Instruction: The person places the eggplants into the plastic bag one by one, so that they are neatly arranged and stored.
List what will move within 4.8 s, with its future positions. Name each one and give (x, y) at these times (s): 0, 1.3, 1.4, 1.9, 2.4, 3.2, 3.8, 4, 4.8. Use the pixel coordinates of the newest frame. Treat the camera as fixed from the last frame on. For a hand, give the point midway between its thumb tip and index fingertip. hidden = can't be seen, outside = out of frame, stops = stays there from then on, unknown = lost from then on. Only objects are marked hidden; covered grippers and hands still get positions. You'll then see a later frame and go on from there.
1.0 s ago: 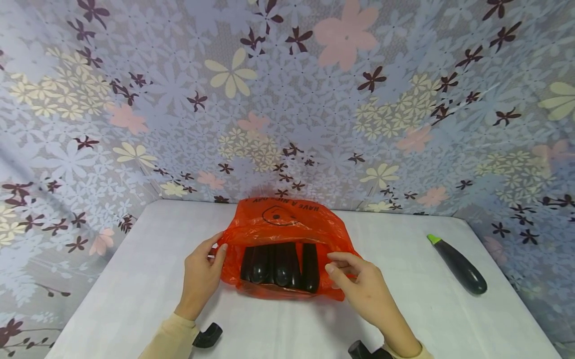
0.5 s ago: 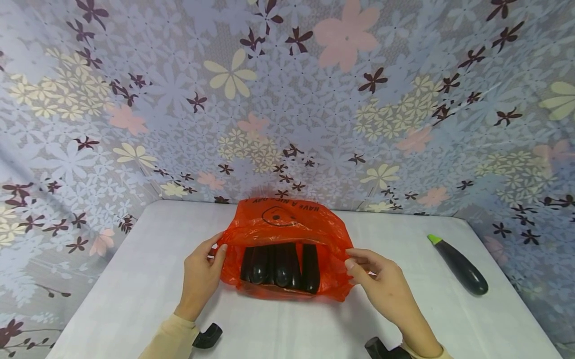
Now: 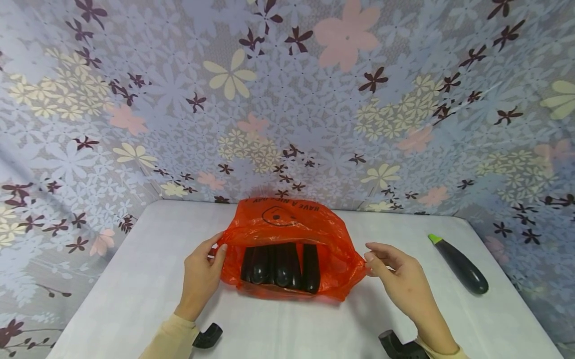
right hand: (371, 247) (436, 236) (440, 237) (459, 240) (477, 242) (484, 250) (477, 254) stops

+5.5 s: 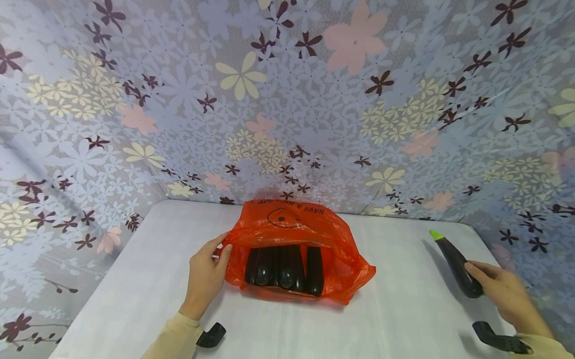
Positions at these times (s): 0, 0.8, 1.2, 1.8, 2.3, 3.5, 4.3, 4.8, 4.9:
dark purple eggplant with green stem: (458, 266) (442, 269) (432, 274) (413, 275) (402, 277) (365, 296) (347, 299) (333, 294) (330, 293)
right hand: (475, 260) (457, 263) (446, 268) (427, 271) (415, 272) (376, 288) (357, 289) (343, 286) (340, 285)

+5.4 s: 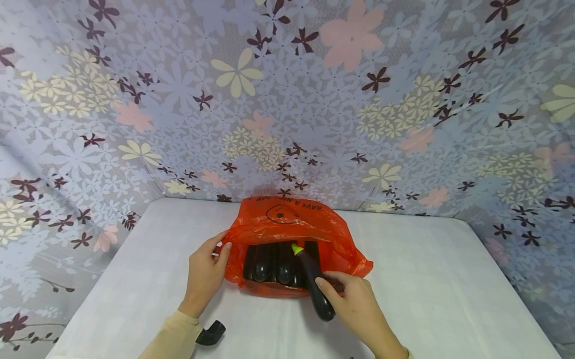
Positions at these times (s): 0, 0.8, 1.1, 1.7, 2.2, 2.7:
dark purple eggplant with green stem: (314, 283) (310, 270) (309, 266) (310, 260) (308, 257) (307, 256)
right hand: (324, 276) (318, 261) (318, 259) (319, 254) (316, 254) (314, 255)

